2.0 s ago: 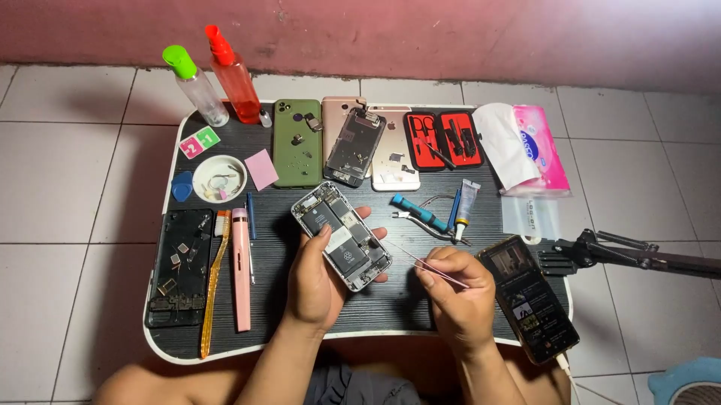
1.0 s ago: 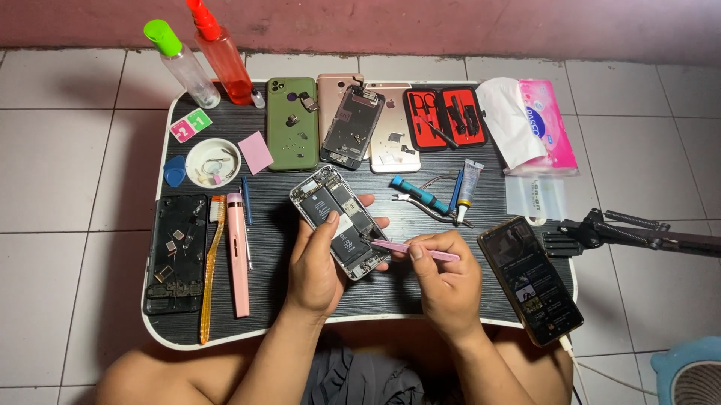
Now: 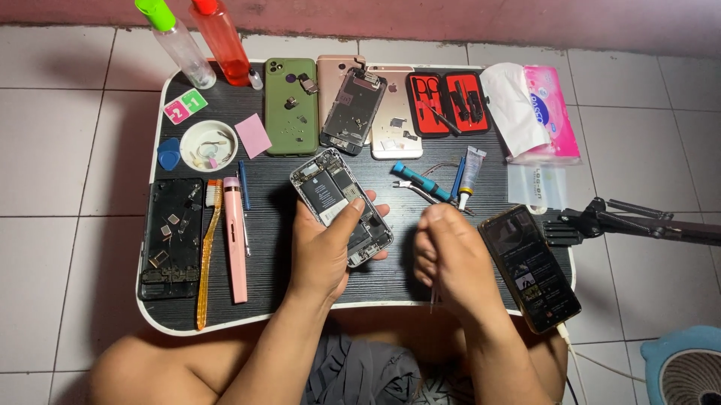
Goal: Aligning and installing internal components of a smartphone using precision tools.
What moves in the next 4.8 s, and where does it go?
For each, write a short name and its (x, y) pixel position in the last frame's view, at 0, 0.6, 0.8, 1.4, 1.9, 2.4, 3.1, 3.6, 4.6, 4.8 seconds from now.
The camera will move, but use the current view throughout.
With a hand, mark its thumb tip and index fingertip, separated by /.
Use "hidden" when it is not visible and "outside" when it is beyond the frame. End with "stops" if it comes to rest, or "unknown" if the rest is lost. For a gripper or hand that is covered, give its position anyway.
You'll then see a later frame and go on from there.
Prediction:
opened smartphone with exposed battery: (341, 207) (338, 209) (340, 209) (341, 210) (345, 211) (366, 230) (365, 244) (373, 253) (381, 257) (380, 257)
left hand: (363, 199)/(343, 186) (367, 206)/(349, 189) (371, 205)/(351, 188) (371, 206)/(355, 191) (361, 200)/(354, 192) (376, 205)/(381, 201) (352, 199)/(362, 212) (366, 211)/(377, 189) (363, 215)/(381, 206) (363, 211)/(385, 200)
right hand: (432, 211)/(421, 222) (386, 226)/(383, 226) (386, 227)/(386, 225) (382, 229)/(385, 235) (377, 229)/(383, 237) (389, 209)/(383, 217) (383, 225)/(385, 238) (388, 214)/(384, 217) (389, 217)/(392, 223) (390, 219)/(392, 223)

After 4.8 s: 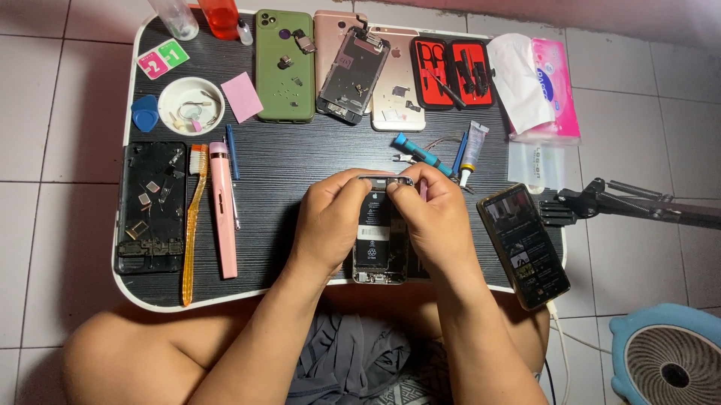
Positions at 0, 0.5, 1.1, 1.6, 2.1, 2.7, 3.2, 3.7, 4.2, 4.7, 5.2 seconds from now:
opened smartphone with exposed battery: (382, 230) (381, 228) (383, 226) (376, 225) (365, 216) (351, 209) (353, 212) (379, 218) (395, 227) stops
pink tweezers: (424, 188) (421, 186) (422, 184) (423, 183) hidden hidden hidden (445, 124) stops
blue precision screwdriver: (428, 158) (428, 158) (428, 158) (428, 158) (428, 158) (428, 158) (423, 150) (499, 152) (526, 151) (584, 181) (503, 196)
metal cuticle nippers: (425, 165) (425, 165) (425, 165) (425, 165) (425, 165) (425, 165) (425, 165) (425, 165) (445, 174) (441, 177) (412, 154)
left hand: (367, 181)/(390, 169) (363, 181)/(383, 173) (364, 180)/(384, 170) (373, 188)/(387, 172) (352, 178)/(358, 158) (322, 186)/(319, 160) (329, 189)/(318, 170) (375, 195)/(362, 175) (422, 165)/(424, 170) (434, 174)/(431, 163) (442, 224)/(427, 182)
right hand: (394, 190)/(396, 195) (392, 184)/(393, 193) (392, 182)/(387, 188) (391, 182)/(391, 188) (478, 154)/(452, 116) (431, 135)/(408, 134) (423, 156)/(425, 141) (492, 147)/(493, 143) (509, 148)/(510, 144) (587, 181)/(586, 168) (491, 197)/(517, 177)

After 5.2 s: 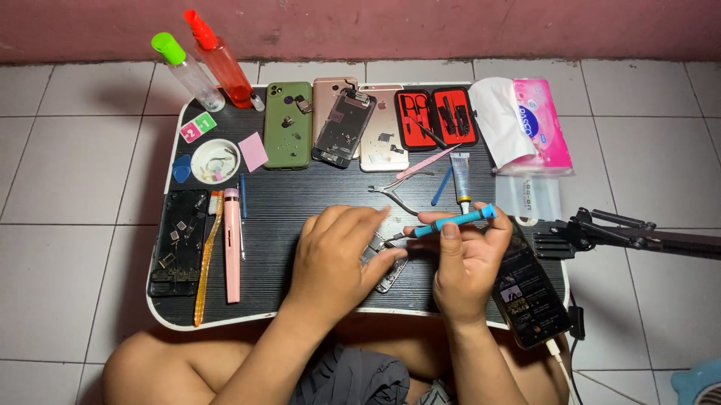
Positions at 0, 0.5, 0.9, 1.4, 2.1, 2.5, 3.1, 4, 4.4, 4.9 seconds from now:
opened smartphone with exposed battery: (372, 253) (363, 251) (355, 247) (366, 238) (373, 238) (373, 238) (373, 238) (373, 238) (373, 238) (371, 247)
blue precision screwdriver: (443, 224) (443, 227) (383, 257) (413, 241) (424, 199) (410, 204) (408, 211) (404, 215) (403, 216) (402, 226)
left hand: (402, 251)/(388, 214) (361, 246)/(355, 201) (312, 152)/(326, 124) (321, 155)/(333, 129) (354, 225)/(352, 219) (357, 232)/(355, 228) (359, 236)/(353, 231) (359, 235)/(352, 233) (359, 241)/(337, 220) (338, 244)/(330, 234)
right hand: (450, 226)/(477, 207) (449, 228)/(476, 204) (359, 284)/(381, 236) (394, 249)/(407, 244) (416, 209)/(498, 188) (410, 216)/(471, 192) (409, 220)/(475, 201) (404, 222)/(474, 205) (404, 223)/(474, 206) (406, 229)/(462, 207)

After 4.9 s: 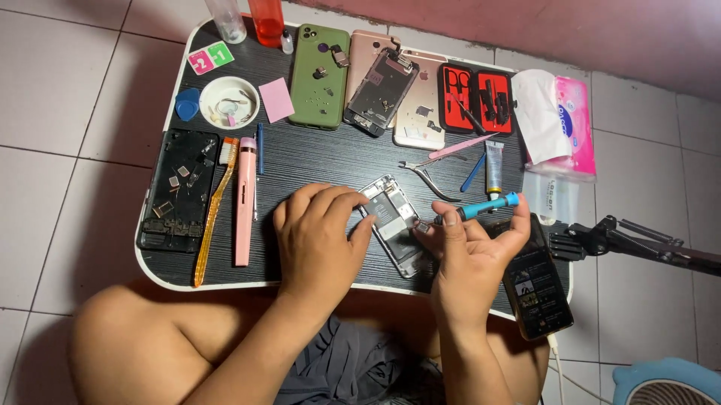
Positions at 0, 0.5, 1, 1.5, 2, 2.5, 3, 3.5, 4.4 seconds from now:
opened smartphone with exposed battery: (394, 225) (384, 230) stops
blue precision screwdriver: (473, 210) (498, 175) (424, 148) (410, 153) (405, 156) hidden hidden hidden hidden
left hand: (370, 219)/(364, 206) (430, 275)/(393, 206) (423, 271)/(383, 223) (420, 274)/(379, 228) (420, 273)/(377, 233) (418, 276)/(390, 207) (414, 277)/(382, 212) (416, 275)/(385, 211) (417, 279)/(388, 211)
right hand: (454, 213)/(509, 198) (468, 176)/(547, 163) (395, 165)/(447, 124) (379, 169)/(425, 133) (374, 173)/(418, 135) (349, 174)/(384, 155) (341, 168)/(392, 164) (349, 177)/(386, 159) (367, 177)/(407, 172)

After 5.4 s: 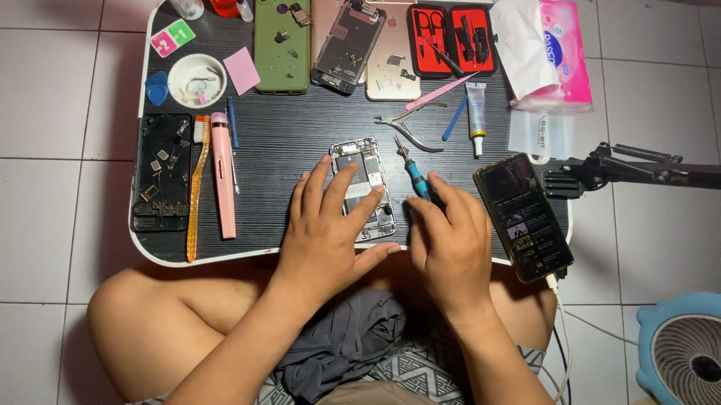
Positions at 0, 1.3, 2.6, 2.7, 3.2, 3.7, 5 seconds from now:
opened smartphone with exposed battery: (363, 190) (363, 190) (358, 199) (353, 196) (330, 150) (323, 163) (309, 160)
pink tweezers: (438, 92) (438, 92) (438, 92) (438, 92) (438, 92) (435, 96) (386, 200)
left hand: (401, 246)/(379, 191) (378, 231)/(381, 189) (365, 195)/(324, 154) (364, 192)/(310, 149) (348, 151)/(329, 133) (337, 161)/(321, 136) (328, 159)/(305, 136)
right hand: (422, 216)/(414, 198) (395, 206)/(399, 213) (349, 257)/(400, 211) (346, 254)/(396, 207) (445, 98)/(433, 88) (460, 94)/(455, 101) (366, 186)/(382, 189)

